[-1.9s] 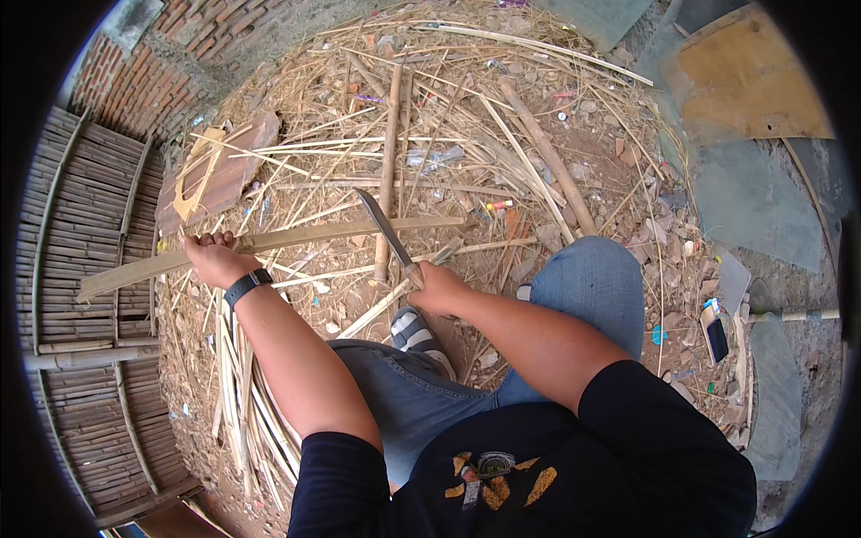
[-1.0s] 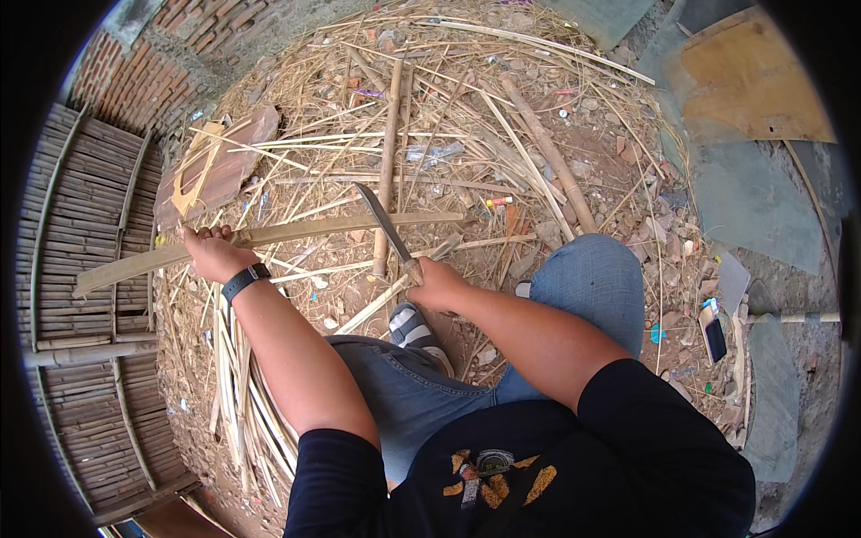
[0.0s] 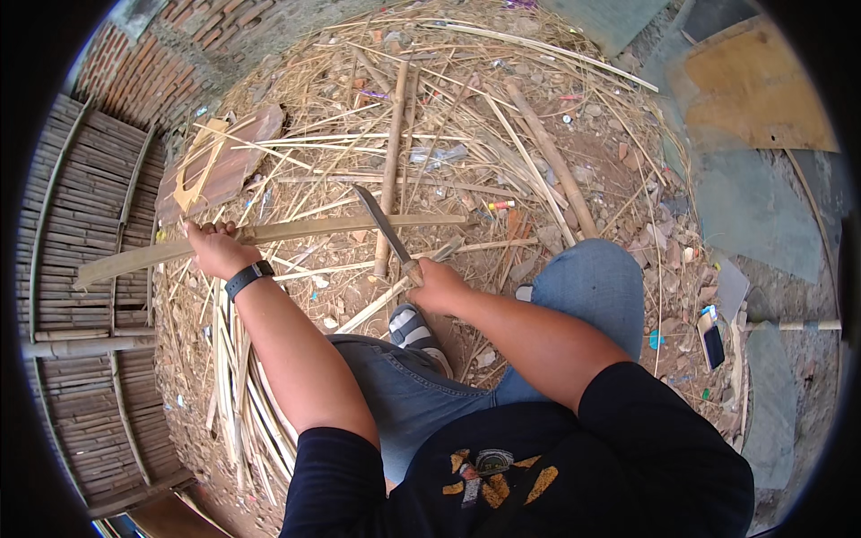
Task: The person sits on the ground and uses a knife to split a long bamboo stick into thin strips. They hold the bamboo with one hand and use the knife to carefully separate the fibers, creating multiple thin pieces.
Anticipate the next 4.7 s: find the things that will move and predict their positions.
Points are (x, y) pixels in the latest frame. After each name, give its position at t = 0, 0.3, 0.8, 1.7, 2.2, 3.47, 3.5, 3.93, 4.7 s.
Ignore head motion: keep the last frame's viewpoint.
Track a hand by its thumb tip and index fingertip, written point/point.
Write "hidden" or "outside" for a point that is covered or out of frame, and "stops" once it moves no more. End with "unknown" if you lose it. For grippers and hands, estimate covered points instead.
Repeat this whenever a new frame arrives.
long knife with wooden handle: (391, 237) (400, 227) (375, 229) (382, 213) (375, 210) (387, 203) (390, 202) (439, 219) (382, 225)
wide bamboo slat: (258, 234) (259, 232) (260, 225) (266, 217) (275, 213) (369, 237) (368, 227) (299, 243) (267, 273)
left hand: (187, 223)/(202, 227) (181, 226)/(203, 228) (182, 216)/(205, 218) (178, 207)/(209, 210) (184, 195)/(213, 198) unknown
right hand: (413, 295)/(422, 276) (425, 283)/(432, 265) (414, 287)/(414, 266) (403, 281)/(401, 266) (405, 280)/(406, 257) (424, 289)/(426, 256) (426, 288)/(428, 257) (436, 273)/(440, 262) (409, 289)/(413, 271)

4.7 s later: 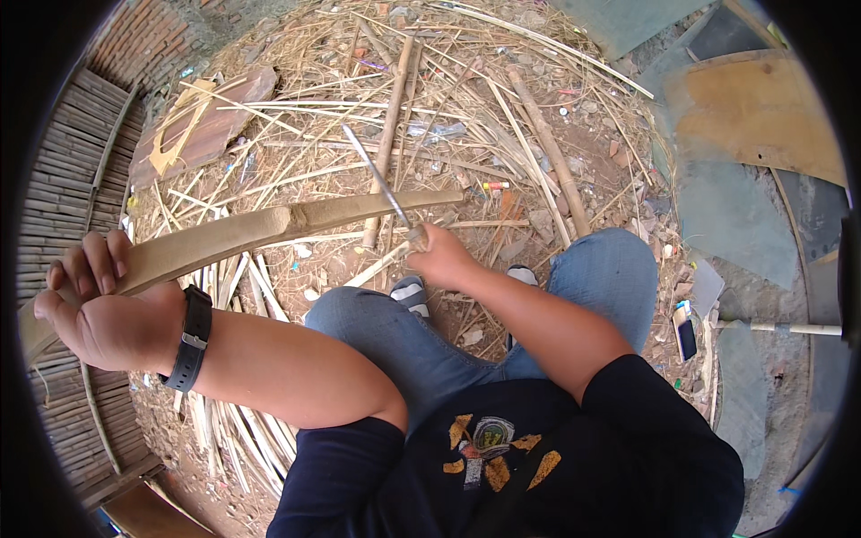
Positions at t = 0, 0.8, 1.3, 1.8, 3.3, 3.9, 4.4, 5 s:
long knife with wooden handle: (387, 191) (422, 144) (426, 113) (405, 126) (360, 153) (450, 201) (525, 203) (533, 189)
wide bamboo slat: (285, 221) (371, 117) (350, 100) (323, 103) (312, 160) (318, 168) (133, 432) (233, 338)
right hand: (412, 258)/(415, 241) (417, 250)/(422, 230) (434, 226)/(438, 202) (434, 232)/(432, 209) (404, 248)/(404, 216) (429, 232)/(433, 231) (499, 217)/(503, 218) (507, 211)/(514, 215)

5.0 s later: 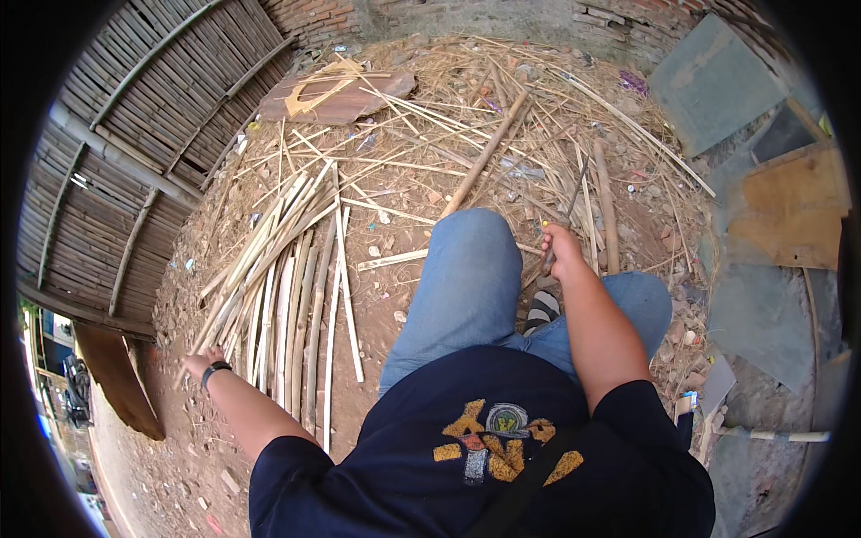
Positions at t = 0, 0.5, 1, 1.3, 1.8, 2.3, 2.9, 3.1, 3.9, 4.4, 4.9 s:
long knife with wooden handle: (566, 215) (589, 171) (597, 181) (608, 174) (680, 161) (641, 222) (608, 266) (568, 265) (606, 267) (581, 275) (621, 273)
round brown bamboo pole: (607, 206) (607, 206) (607, 206) (607, 206) (607, 206) (607, 206) (607, 206) (607, 206) (629, 233) (621, 216) (621, 216)
left hand: (187, 360)/(196, 357) (318, 334)/(323, 340) (404, 125)/(405, 127) (411, 230)/(404, 230) (372, 302)/(374, 305) (336, 370)/(331, 376) unknown
right hand: (542, 226)/(547, 231) (571, 172)/(572, 176) (584, 175)/(586, 180) (596, 186)/(597, 192) (656, 187)/(662, 190) (591, 303)/(602, 296) (602, 295)/(610, 294) (580, 298)/(586, 297) (600, 301)/(609, 299) (585, 306)/(594, 305) (599, 309)/(606, 310)

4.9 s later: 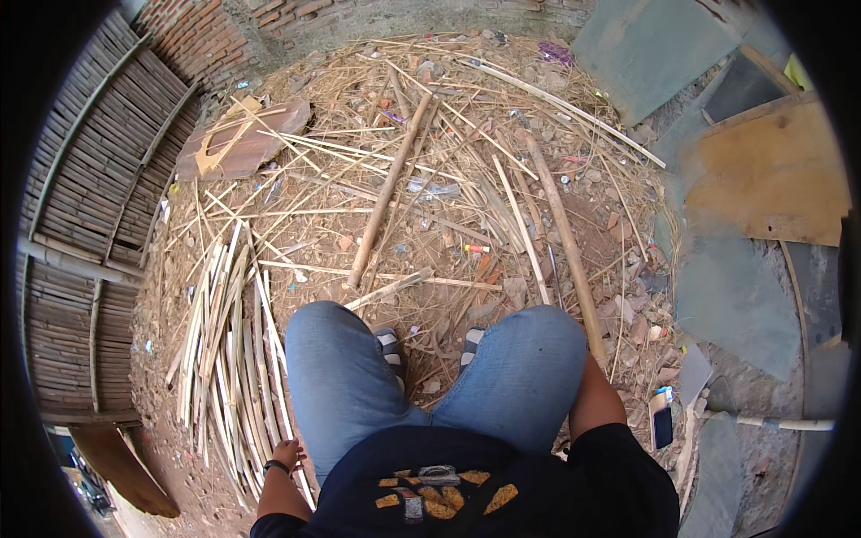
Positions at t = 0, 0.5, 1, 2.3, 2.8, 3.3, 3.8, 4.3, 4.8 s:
long knife with wooden handle: (570, 290) (626, 287) (543, 185) (351, 243) (344, 239) (370, 235) (379, 235) (359, 234) (332, 238)
narrow pale bamboo strip: (526, 237) (586, 364) (365, 184) (297, 212) (292, 216) stops
left hand: (296, 437)/(298, 443) (242, 358)/(246, 357) (205, 156)/(271, 128) (163, 202)/(198, 200) (155, 221)/(196, 214) (161, 223)/(199, 213) (157, 233)/(194, 211) stops
right hand: (554, 327)/(563, 325) (620, 342)/(633, 331) (553, 294)/(559, 268) (374, 308)/(386, 289) (376, 296)/(387, 275) (384, 292)/(397, 280) (393, 288)/(405, 274) (380, 289)/(391, 269) (363, 299)/(371, 280)

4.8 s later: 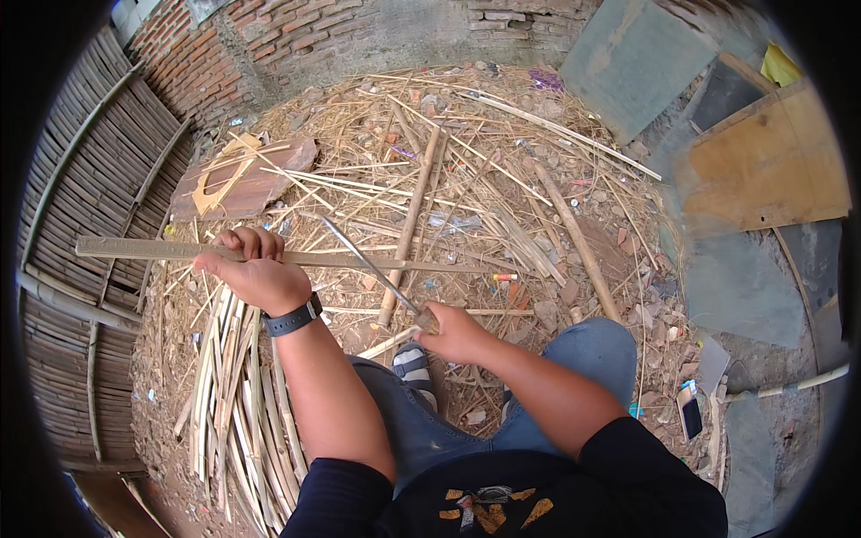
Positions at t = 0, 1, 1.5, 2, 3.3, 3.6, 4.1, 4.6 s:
long knife with wooden handle: (381, 276) (386, 273) (391, 273) (406, 273) (413, 275) stops
right hand: (422, 336)/(425, 317) (425, 334)/(428, 310) (428, 333)/(433, 309) (435, 329)/(440, 313) stops

